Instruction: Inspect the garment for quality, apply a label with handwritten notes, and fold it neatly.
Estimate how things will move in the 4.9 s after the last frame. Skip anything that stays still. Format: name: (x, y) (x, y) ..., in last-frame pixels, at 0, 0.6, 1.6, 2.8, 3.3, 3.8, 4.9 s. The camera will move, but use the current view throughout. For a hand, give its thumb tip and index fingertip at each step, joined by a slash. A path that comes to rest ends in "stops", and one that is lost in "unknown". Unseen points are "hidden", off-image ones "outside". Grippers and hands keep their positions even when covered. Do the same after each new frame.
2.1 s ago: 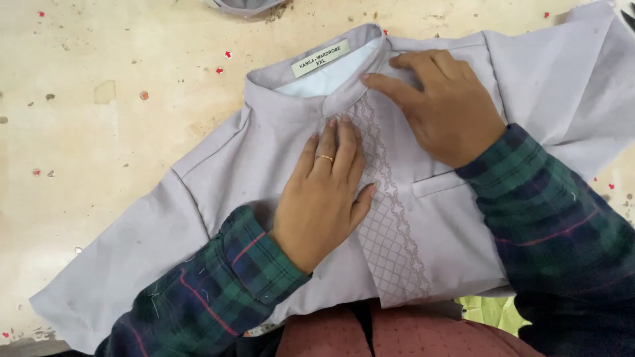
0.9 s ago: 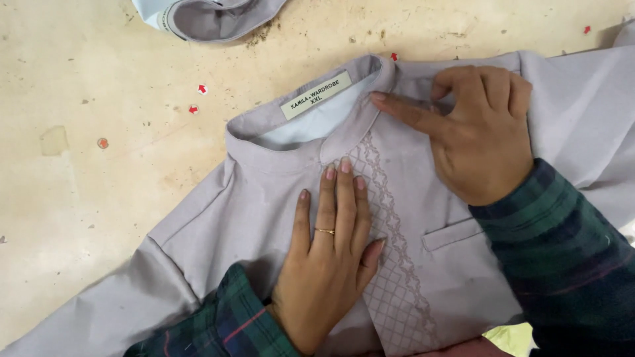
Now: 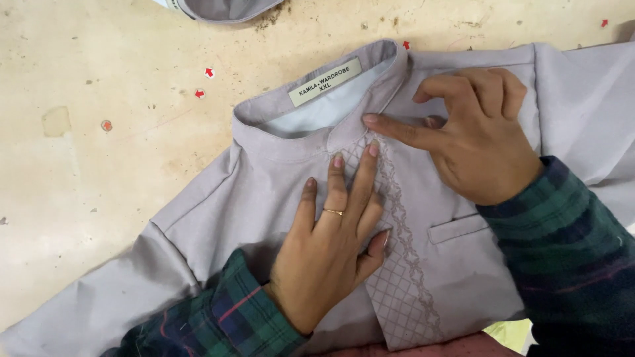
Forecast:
right hand: (436, 104)/(368, 121) (481, 83)/(403, 98) (458, 84)/(397, 76) (409, 106)/(392, 72) (451, 75)/(438, 28) unknown

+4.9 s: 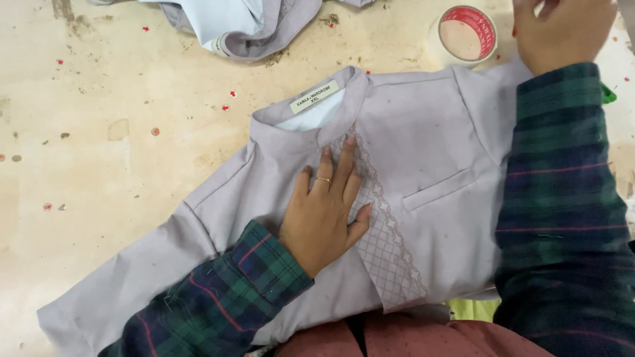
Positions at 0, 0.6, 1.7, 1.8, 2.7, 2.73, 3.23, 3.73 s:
roll of white masking tape: (463, 38) (459, 36) (350, 160) (356, 159) (391, 204) (389, 200) (376, 195) (358, 184)
green thread snips: (606, 93) (606, 93) (606, 93) (606, 93) (606, 93) (606, 93) outside (434, 172)
left hand: (370, 208)/(350, 173) (369, 210)/(347, 176) (373, 201)/(365, 175) (377, 205)/(371, 173) (419, 231)/(425, 178) (416, 229)/(421, 174) (406, 226)/(401, 157) (393, 208)/(377, 146)
right hand: (519, 4)/(533, 25) (455, 50)/(461, 52) (374, 174)/(380, 157) (383, 164)/(387, 156) outside outside (624, 38)/(616, 41) (416, 165)/(427, 173)

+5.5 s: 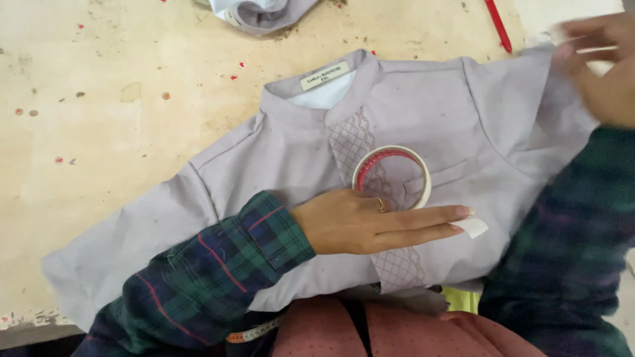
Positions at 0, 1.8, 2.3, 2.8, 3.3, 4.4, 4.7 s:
roll of white masking tape: (391, 181) (481, 92) hidden hidden hidden (440, 38) (440, 38)
cut strip of masking tape: (470, 225) (542, 63) (462, 92) (405, 113) (404, 127) stops
left hand: (376, 201)/(454, 226) (405, 232)/(409, 168) (404, 230)/(408, 165) (405, 225)/(407, 158) (403, 229)/(412, 146) (422, 221)/(424, 147) (423, 221)/(427, 148)
right hand: (534, 75)/(543, 49) (581, 46)/(563, 40) unknown

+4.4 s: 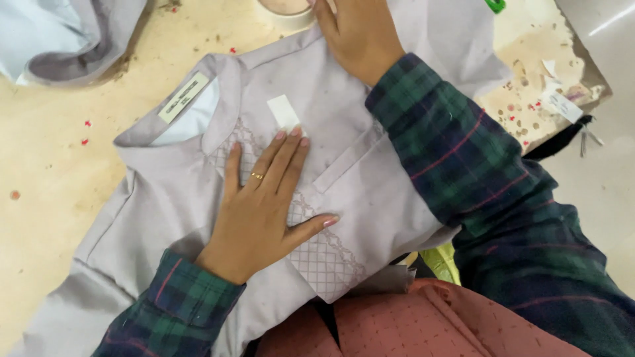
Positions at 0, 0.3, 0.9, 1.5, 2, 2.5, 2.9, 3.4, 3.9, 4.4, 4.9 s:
red pen: hidden hidden hidden (352, 28) (305, 50) (290, 80) (292, 67) (305, 67) (311, 72) stops
left hand: (336, 219)/(306, 142) (339, 217)/(311, 142) (340, 219)/(313, 143) (322, 212)/(293, 147) (322, 217)/(293, 151) (343, 281)/(352, 213) (319, 207)/(285, 149) (322, 208)/(285, 150) stops

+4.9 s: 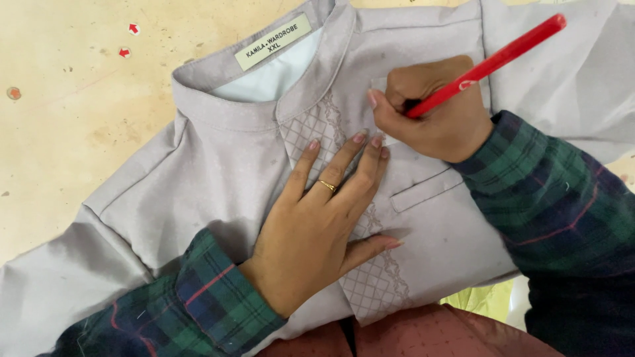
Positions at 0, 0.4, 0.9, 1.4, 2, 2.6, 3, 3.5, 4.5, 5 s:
red pen: (479, 71) (479, 70) (489, 46) (461, 43) (506, 46) (469, 51) (455, 50) (461, 51) (460, 57) (461, 51)
right hand: (368, 90)/(411, 119) (369, 88)/(413, 116) (379, 58)/(417, 92) (369, 60)/(408, 90) (409, 49)/(405, 77) (363, 80)/(411, 111) (359, 82)/(407, 111) (358, 80)/(405, 111) (358, 70)/(404, 107) (359, 68)/(408, 104)

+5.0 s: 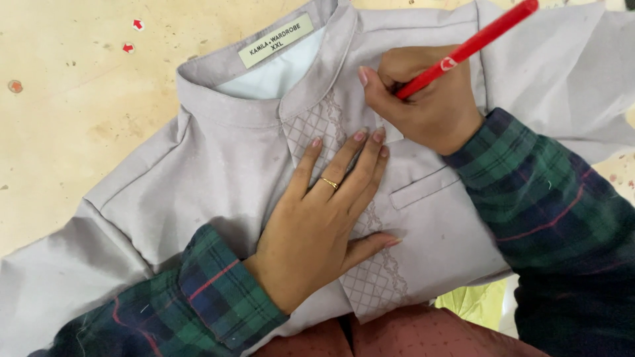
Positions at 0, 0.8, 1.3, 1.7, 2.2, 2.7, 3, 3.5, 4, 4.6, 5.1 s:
red pen: (460, 55) (460, 44) (475, 36) (531, 29) (419, 140) (426, 123) (423, 105) (422, 136) (422, 136) (420, 145) (417, 122)
right hand: (361, 70)/(409, 105) (363, 60)/(407, 97) (384, 42)/(411, 88) (462, 1)/(447, 41) (353, 126)/(330, 114) (365, 98)/(346, 82) (371, 76)/(355, 53) (365, 110)/(346, 99) (366, 114)/(344, 102) (360, 125)/(336, 111) (363, 101)/(348, 86)

